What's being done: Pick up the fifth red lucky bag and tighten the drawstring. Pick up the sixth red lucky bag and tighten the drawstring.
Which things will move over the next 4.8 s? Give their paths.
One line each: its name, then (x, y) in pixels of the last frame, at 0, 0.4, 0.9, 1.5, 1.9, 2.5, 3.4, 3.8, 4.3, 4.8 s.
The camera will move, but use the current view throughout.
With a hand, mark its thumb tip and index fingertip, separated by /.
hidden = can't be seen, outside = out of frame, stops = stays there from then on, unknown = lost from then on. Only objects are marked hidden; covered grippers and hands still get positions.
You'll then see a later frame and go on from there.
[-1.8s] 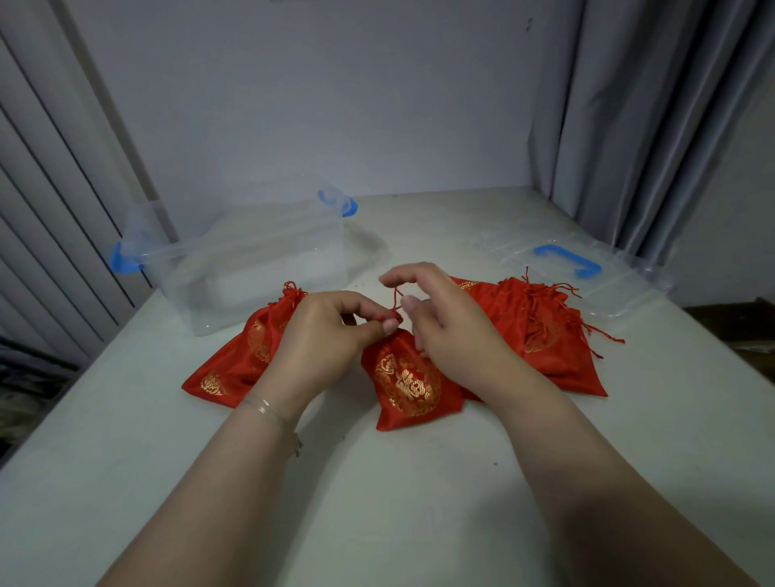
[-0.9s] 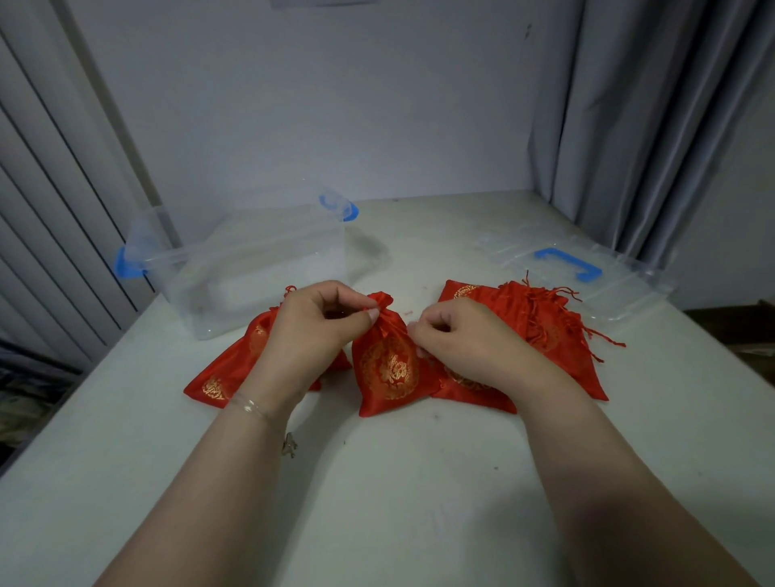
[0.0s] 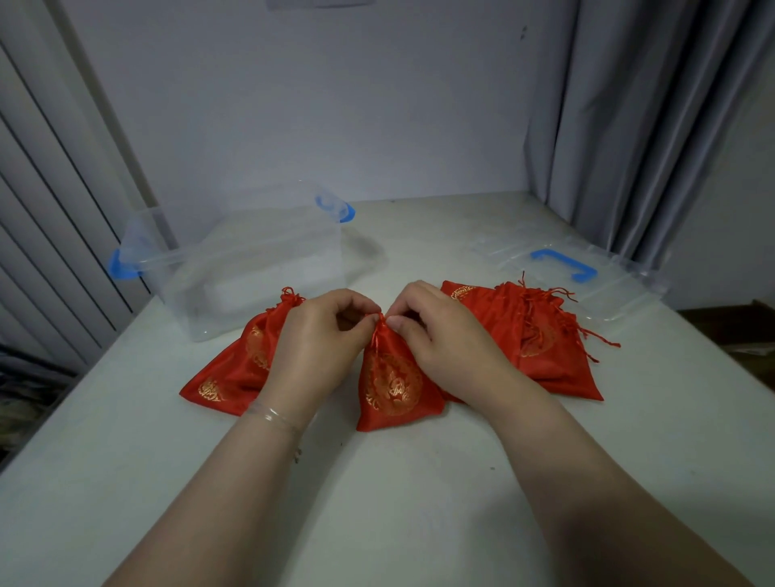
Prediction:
red satin lucky bag with gold emblem: (395, 382) (397, 390) (405, 392) (377, 366) (310, 343) (341, 366) stops
red satin lucky bag with gold emblem: (451, 392) (451, 392) (451, 392) (451, 392) (451, 392) (460, 360) (399, 360) (395, 336) (410, 377) (388, 381)
left hand: (375, 316)/(382, 313) (386, 317)/(390, 311) (394, 312)/(388, 313) (376, 313)/(379, 320) (276, 298)/(281, 280) (349, 294)/(352, 289) (347, 285)/(367, 313) (311, 269)/(334, 299) (368, 288)/(400, 314) (384, 333)/(384, 318)
right hand: (387, 315)/(392, 323) (394, 304)/(391, 301) (402, 319)/(400, 319) (411, 325)/(406, 333) (444, 315)/(463, 289) (442, 313)/(460, 289) (398, 294)/(420, 267) (408, 289)/(448, 315) (413, 309)/(432, 326) (386, 314)/(394, 332)

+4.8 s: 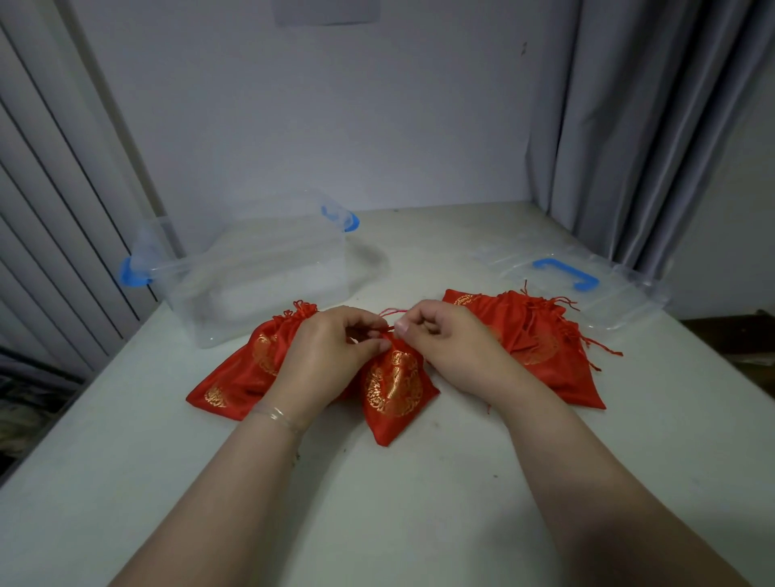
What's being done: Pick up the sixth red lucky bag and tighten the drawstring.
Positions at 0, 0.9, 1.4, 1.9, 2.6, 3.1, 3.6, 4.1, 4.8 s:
red satin lucky bag with gold emblem: (395, 385) (398, 380) (391, 370) (405, 380) (406, 376) (414, 386) (399, 387) (392, 398) (395, 388)
left hand: (388, 341)/(389, 326) (392, 326)/(393, 322) (377, 321)/(371, 310) (386, 333)/(387, 329) (386, 320)/(393, 322) (400, 330)/(409, 336) (382, 320)/(372, 326) (382, 335)/(387, 343) (388, 328)/(395, 316)
right hand: (390, 322)/(398, 340) (411, 309)/(410, 315) (422, 287)/(426, 325) (398, 318)/(385, 312) (417, 320)/(406, 321) (416, 322)/(410, 324) (398, 317)/(390, 316) (395, 322)/(386, 311) (403, 322)/(403, 311)

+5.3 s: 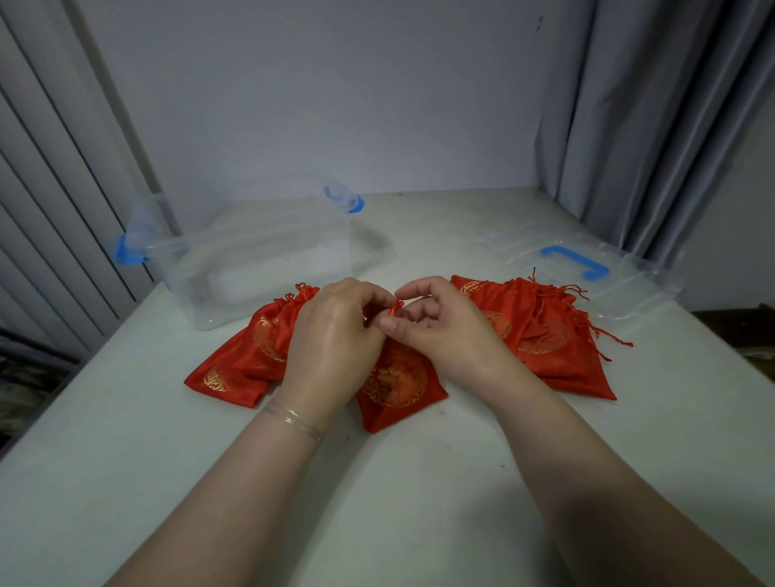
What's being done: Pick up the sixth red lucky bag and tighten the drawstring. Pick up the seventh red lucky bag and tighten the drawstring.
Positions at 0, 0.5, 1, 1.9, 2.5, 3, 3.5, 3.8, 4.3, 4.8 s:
red satin lucky bag with gold emblem: (400, 381) (397, 373) (396, 376) (393, 371) (391, 384) (394, 378) (402, 368) (402, 360) (336, 323) (320, 295)
left hand: (384, 310)/(393, 301) (393, 299)/(391, 302) (390, 312)/(393, 308) (398, 314)/(391, 311) (384, 313)/(397, 305) (400, 308)/(406, 302) (394, 306)/(403, 306) (387, 302)/(392, 311) (288, 281)/(283, 271) (341, 269)/(337, 262)
right hand: (376, 321)/(395, 295) (428, 293)/(419, 274) (420, 353)/(399, 317) (402, 317)/(394, 307) (405, 313)/(389, 302) (408, 307)/(399, 309) (428, 307)/(426, 314) (426, 312)/(426, 315) (443, 335)/(466, 307) (474, 319)/(462, 316)

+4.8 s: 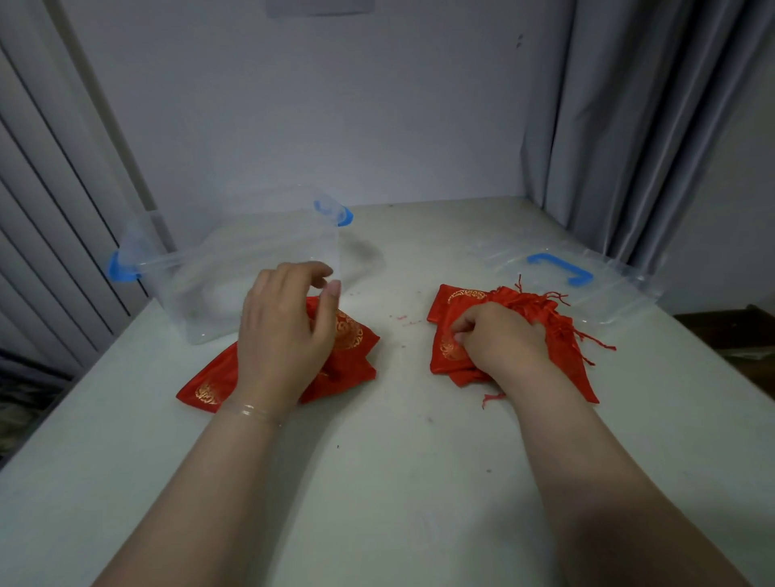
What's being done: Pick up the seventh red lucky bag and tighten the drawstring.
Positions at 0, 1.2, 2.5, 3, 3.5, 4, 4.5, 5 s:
red satin lucky bag with gold emblem: (457, 344) (384, 369) (382, 384) (377, 402) (376, 396) (372, 396) (397, 401) (390, 388)
left hand: (328, 283)/(324, 275) (343, 281)/(380, 299) (367, 301)/(392, 316) (376, 337)/(382, 329) (378, 335)/(392, 335) (381, 327)/(389, 328) (379, 339)/(387, 331) (376, 329)/(393, 320)
right hand: (461, 327)/(449, 325) (402, 301)/(404, 306) (443, 291)/(452, 310) (372, 340)/(379, 355) (381, 310)/(406, 265) (395, 325)/(402, 345) (406, 357)/(423, 373) (404, 320)/(387, 320)

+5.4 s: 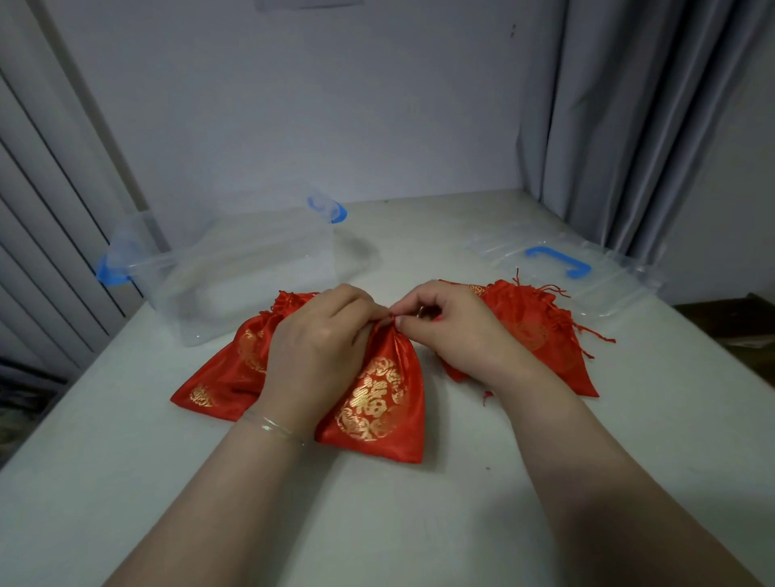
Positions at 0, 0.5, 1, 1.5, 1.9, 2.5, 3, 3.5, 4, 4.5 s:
red satin lucky bag with gold emblem: (378, 396) (409, 381) (393, 397) (363, 397) (366, 392) (393, 368) (354, 379) (360, 366) (372, 372) (373, 382)
left hand: (374, 311)/(379, 313) (386, 319)/(380, 330) (379, 294)/(378, 325) (373, 325)/(380, 313) (380, 318)/(383, 318) (366, 302)/(361, 296) (376, 311)/(375, 299) (369, 305)/(372, 302) (377, 312)/(382, 311) (373, 313)/(366, 321)
right hand: (394, 320)/(386, 315) (419, 306)/(419, 308) (398, 317)/(394, 317) (384, 329)/(383, 326) (369, 321)/(369, 290) (379, 303)/(381, 308) (385, 308)/(383, 311) (386, 286)/(386, 311) (392, 321)/(380, 316) (406, 307)/(403, 307)

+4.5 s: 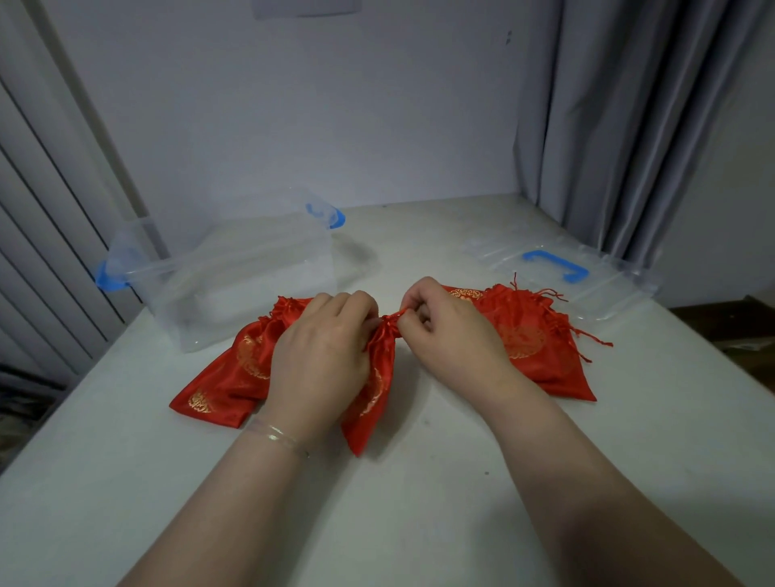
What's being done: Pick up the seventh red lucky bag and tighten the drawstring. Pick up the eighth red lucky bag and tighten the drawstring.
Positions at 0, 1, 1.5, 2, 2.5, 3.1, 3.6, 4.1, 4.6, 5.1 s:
red satin lucky bag with gold emblem: (372, 387) (356, 325) (320, 300) stops
small plain red drawstring bag: hidden (445, 336) (431, 310) (398, 304) (395, 342) (383, 332) (359, 346) (361, 399) (376, 397) (372, 386)
left hand: (372, 318)/(365, 326) (333, 317)/(321, 303) (350, 296)/(351, 299) (380, 322)/(386, 304) (379, 300)/(398, 321) (351, 293)/(367, 292) (339, 285)/(350, 291) (387, 342)/(384, 353) (387, 333)/(390, 342) (378, 324)/(382, 336)
right hand: (405, 311)/(402, 311) (434, 331)/(452, 307) (426, 303)/(425, 297) (393, 300)/(388, 267) (391, 297)/(400, 314) (397, 280)/(407, 316) (391, 304)/(396, 326) (381, 301)/(393, 332) (376, 311)/(386, 309) (385, 300)/(398, 334)

